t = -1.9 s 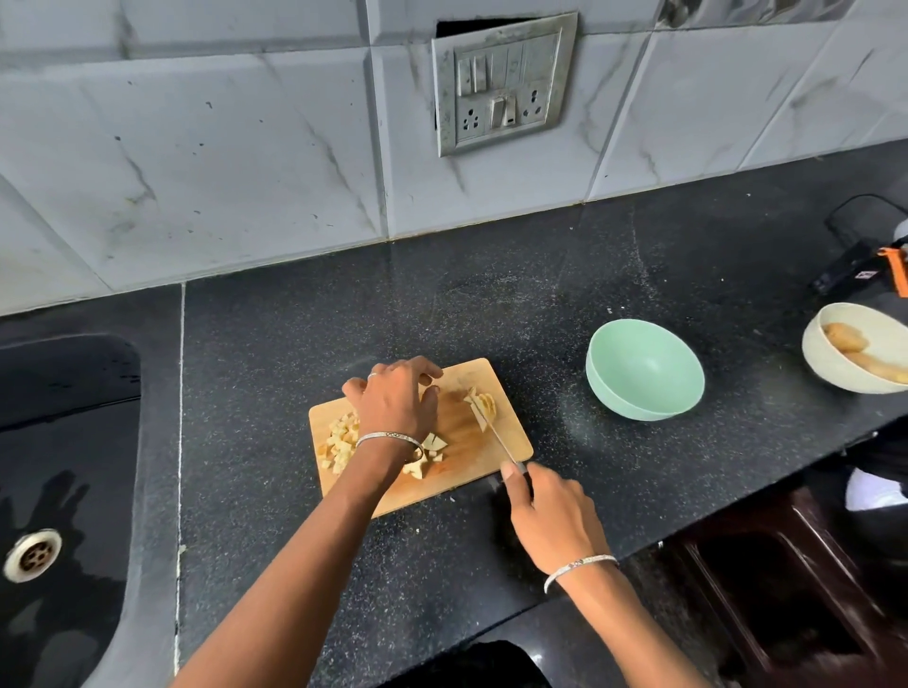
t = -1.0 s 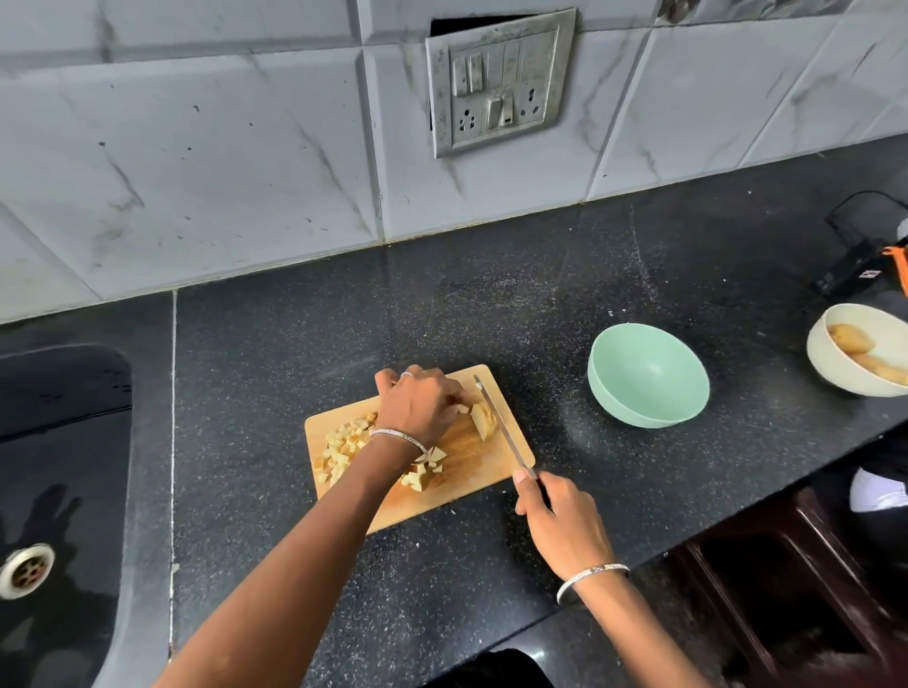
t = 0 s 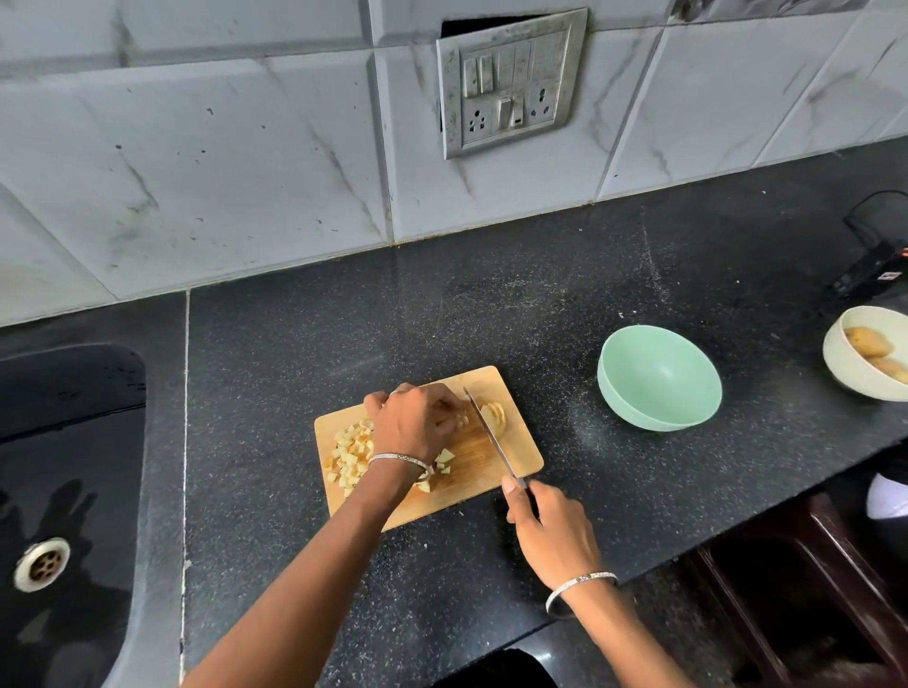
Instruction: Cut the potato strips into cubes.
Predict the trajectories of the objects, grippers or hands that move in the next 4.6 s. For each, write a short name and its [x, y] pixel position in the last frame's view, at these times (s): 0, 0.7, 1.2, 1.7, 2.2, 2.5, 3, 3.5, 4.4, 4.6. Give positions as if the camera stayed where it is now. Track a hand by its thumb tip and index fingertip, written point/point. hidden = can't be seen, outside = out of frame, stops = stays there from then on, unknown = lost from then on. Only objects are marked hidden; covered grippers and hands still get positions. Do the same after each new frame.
black-handled kitchen knife: [504, 460] [502, 466] [499, 468] [502, 463] [499, 472] [507, 478] [513, 461] [488, 471] [464, 480] [472, 477]
pile of potato cubes: [353, 452] [353, 452] [353, 452] [353, 452] [353, 452] [353, 452] [353, 452] [353, 452] [415, 467] [416, 465]
left hand: [461, 412]/[458, 403] [455, 419]/[456, 411] [449, 416]/[449, 412] [450, 414]/[453, 415] [443, 406]/[445, 412] [435, 414]/[433, 421] [465, 433]/[463, 427] [440, 415]/[436, 417] [417, 423]/[416, 401] [409, 414]/[415, 400]
right hand: [508, 476]/[512, 509] [505, 481]/[509, 511] [507, 483]/[518, 508] [507, 478]/[519, 506] [500, 485]/[515, 510] [515, 493]/[526, 531] [521, 475]/[528, 520] [492, 485]/[503, 520] [461, 493]/[477, 532] [475, 489]/[491, 534]

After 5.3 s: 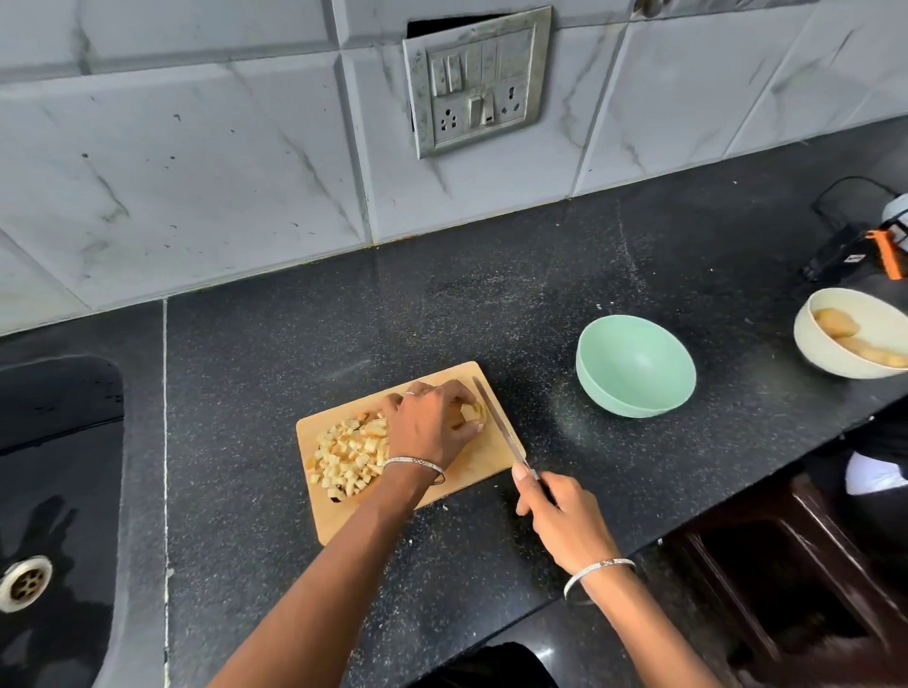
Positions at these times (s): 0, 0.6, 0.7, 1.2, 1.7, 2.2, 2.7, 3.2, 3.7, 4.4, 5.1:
black-handled kitchen knife: [514, 447] [507, 451] [508, 452] [499, 453] [486, 464] [504, 490] [482, 469] [493, 494] [494, 472] [526, 448] [509, 452]
left hand: [483, 416]/[469, 398] [482, 422]/[467, 403] [481, 421]/[466, 402] [460, 429]/[444, 403] [461, 428]/[449, 407] [463, 429]/[447, 407] [451, 428]/[442, 408] [452, 424]/[441, 405] [434, 424]/[427, 424] [489, 416]/[477, 395] [485, 417]/[468, 395]
right hand: [520, 462]/[524, 513] [512, 463]/[519, 512] [512, 464]/[519, 513] [505, 466]/[507, 506] [489, 473]/[493, 500] [519, 508]/[523, 543] [488, 479]/[493, 516] [501, 510]/[509, 538] [498, 486]/[507, 513] [534, 464]/[538, 504] [519, 467]/[521, 512]

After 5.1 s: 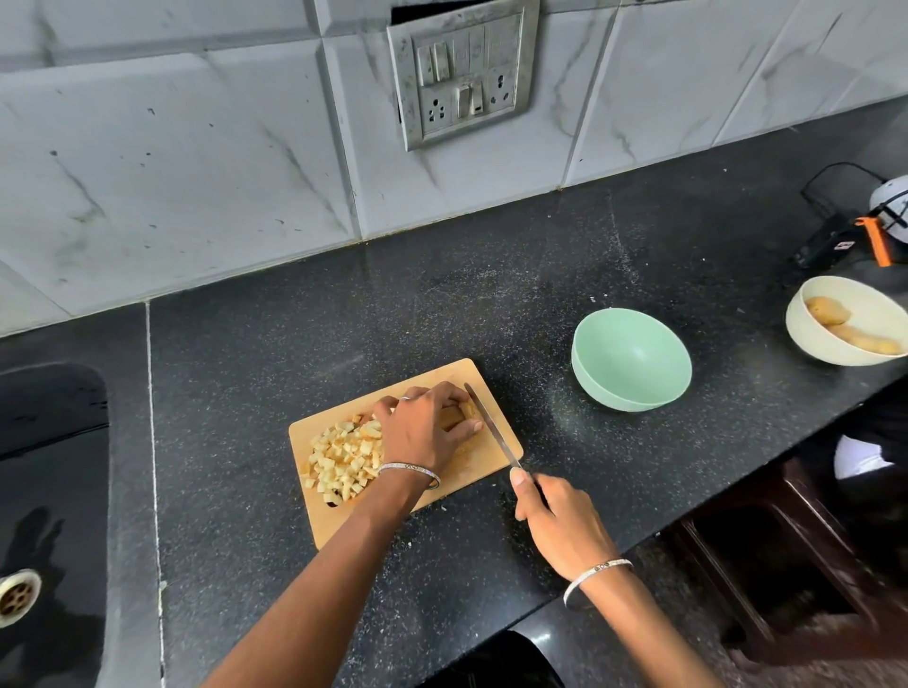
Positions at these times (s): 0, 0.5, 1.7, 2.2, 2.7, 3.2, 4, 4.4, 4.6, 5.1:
black-handled kitchen knife: [506, 451] [504, 450] [491, 458] [499, 468] [501, 469] [490, 461] [488, 457] [486, 459] [504, 489] [482, 459]
left hand: [482, 415]/[464, 394] [479, 415]/[462, 396] [463, 427]/[447, 403] [458, 425]/[444, 406] [462, 427]/[449, 402] [460, 427]/[447, 405] [460, 426]/[448, 410] [460, 425]/[448, 410] [460, 426]/[448, 409] [453, 422]/[442, 407]
right hand: [518, 466]/[520, 511] [514, 464]/[515, 513] [501, 474]/[503, 513] [507, 487]/[520, 508] [505, 488]/[517, 518] [497, 476]/[503, 511] [496, 470]/[499, 504] [492, 470]/[498, 499] [516, 509]/[522, 538] [490, 470]/[498, 503]

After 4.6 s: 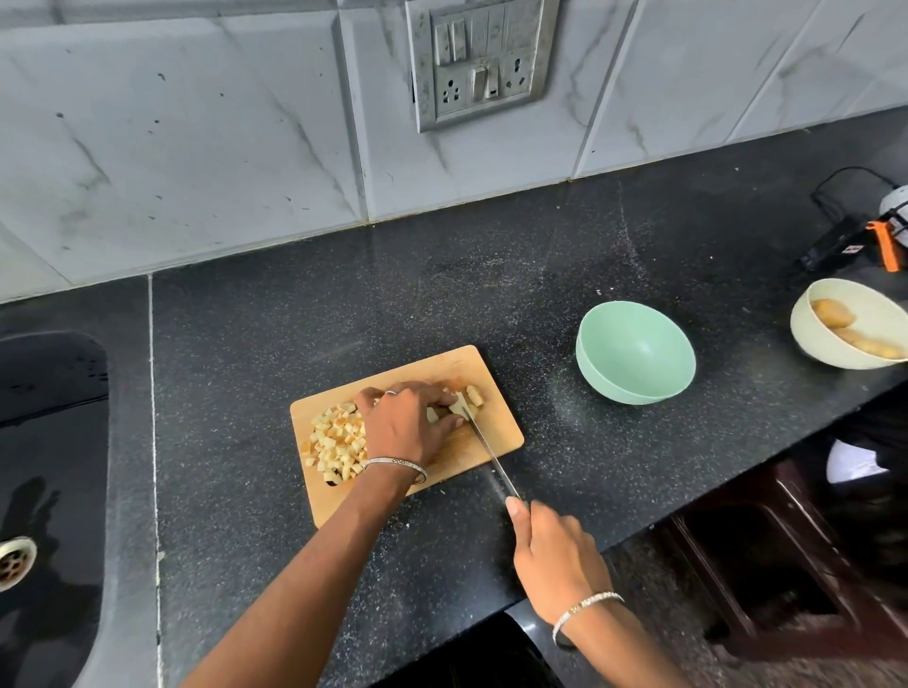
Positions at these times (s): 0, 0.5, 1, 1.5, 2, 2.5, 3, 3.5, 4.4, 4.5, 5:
black-handled kitchen knife: [504, 475] [483, 444] [483, 445] [474, 440] [503, 444] [494, 442] [516, 429] [507, 445] [503, 444] [503, 444] [510, 439]
left hand: [462, 412]/[451, 394] [455, 407]/[445, 392] [452, 408]/[442, 396] [454, 407]/[439, 393] [440, 404]/[441, 404] [418, 394]/[426, 376] [456, 406]/[441, 407] [471, 406]/[466, 400] stops
right hand: [515, 495]/[520, 524] [491, 455]/[497, 488] [492, 456]/[501, 484] [476, 452]/[487, 477] [515, 462]/[524, 494] [499, 456]/[509, 493] [524, 447]/[533, 483] [517, 460]/[524, 497] [512, 457]/[520, 496] [513, 456]/[525, 498] [521, 444]/[546, 483]

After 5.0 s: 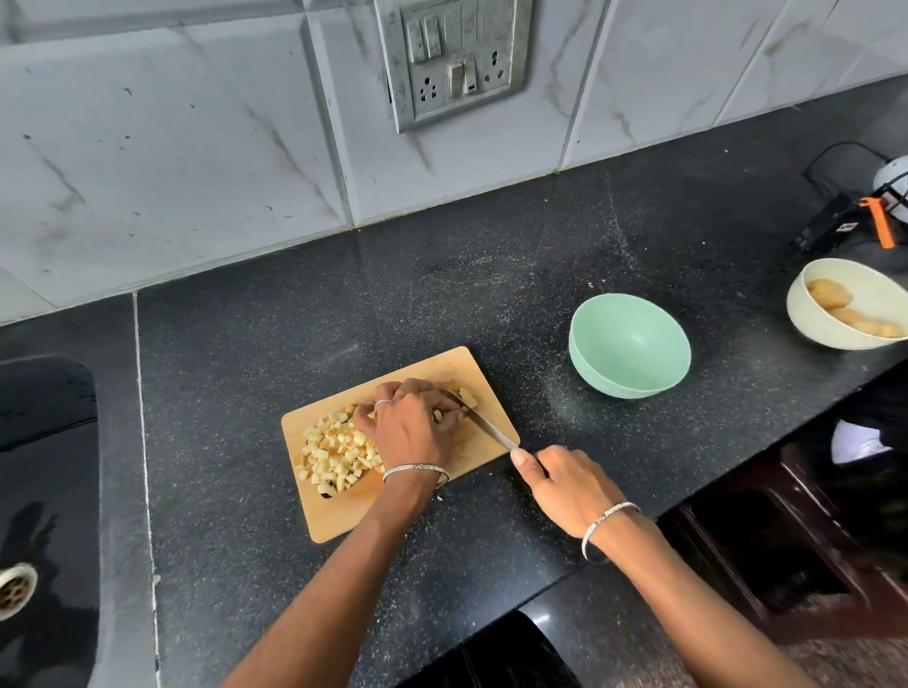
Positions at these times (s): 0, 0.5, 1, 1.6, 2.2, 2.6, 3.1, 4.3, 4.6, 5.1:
black-handled kitchen knife: [505, 441] [508, 444] [529, 433] [511, 433] [508, 428] [492, 430] [487, 426] [489, 442] [485, 435] [505, 441]
bunch of potato slices and strips: [453, 406] [459, 401] [469, 398] [459, 400] [459, 392] [460, 397] [462, 396] [461, 400] [461, 399] [459, 391]
left hand: [460, 409]/[456, 407] [432, 396]/[427, 403] [477, 398]/[468, 383] [472, 400]/[449, 385] [471, 396]/[457, 376] [461, 394]/[456, 381] [464, 396]/[457, 384] [449, 395]/[452, 389] [453, 394]/[452, 392] [443, 387]/[437, 388]
right hand: [516, 445]/[544, 484] [521, 460]/[543, 500] [539, 446]/[543, 489] [522, 450]/[528, 491] [515, 441]/[521, 483] [503, 443]/[508, 474] [493, 436]/[497, 462] [496, 451]/[506, 473] [490, 444]/[503, 469] [518, 450]/[530, 503]

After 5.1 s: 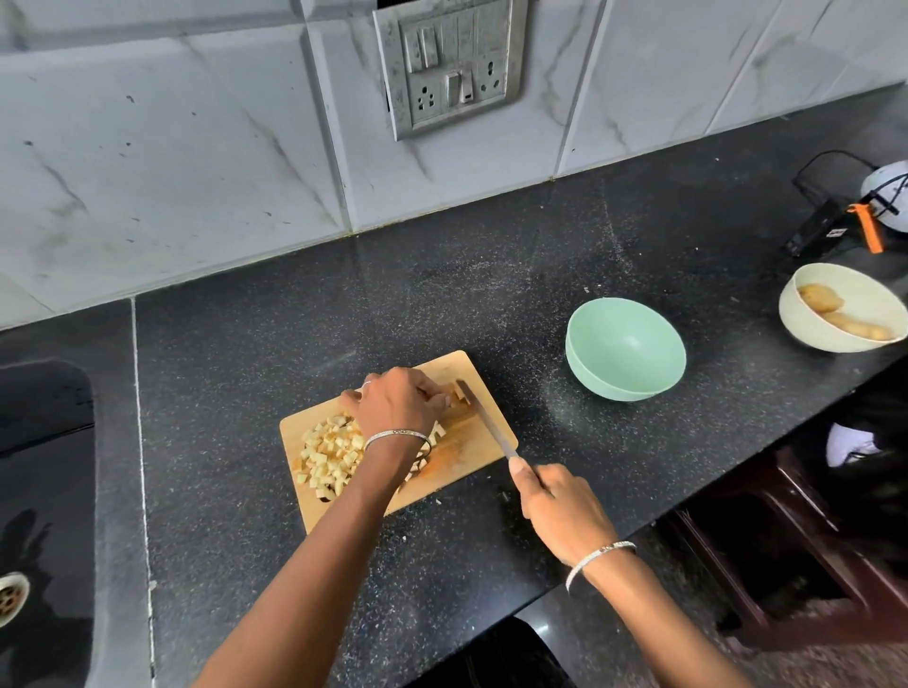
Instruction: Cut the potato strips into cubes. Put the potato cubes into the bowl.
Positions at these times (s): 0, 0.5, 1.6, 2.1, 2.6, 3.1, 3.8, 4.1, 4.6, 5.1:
black-handled kitchen knife: [504, 444] [464, 454] [530, 400] [527, 404] stops
pile of potato cubes: [340, 452] [403, 442] [346, 450] [349, 449] [396, 438] [372, 443] [394, 434] [389, 434] [396, 426] [393, 412]
left hand: [441, 391]/[436, 391] [396, 406]/[405, 376] [441, 427]/[437, 406] [445, 413]/[438, 415] [392, 392]/[397, 379] [349, 503]/[298, 419] [385, 480]/[332, 414] [389, 488]/[343, 406] [397, 466]/[368, 405] [388, 452]/[374, 401]
right hand: [516, 452]/[528, 505] [470, 464]/[484, 498] [536, 419]/[553, 421] [530, 424]/[550, 420] [523, 417]/[535, 417] [394, 488]/[423, 394] [406, 478]/[409, 390] [393, 508]/[382, 398] [402, 468]/[381, 394] [398, 453]/[387, 407]

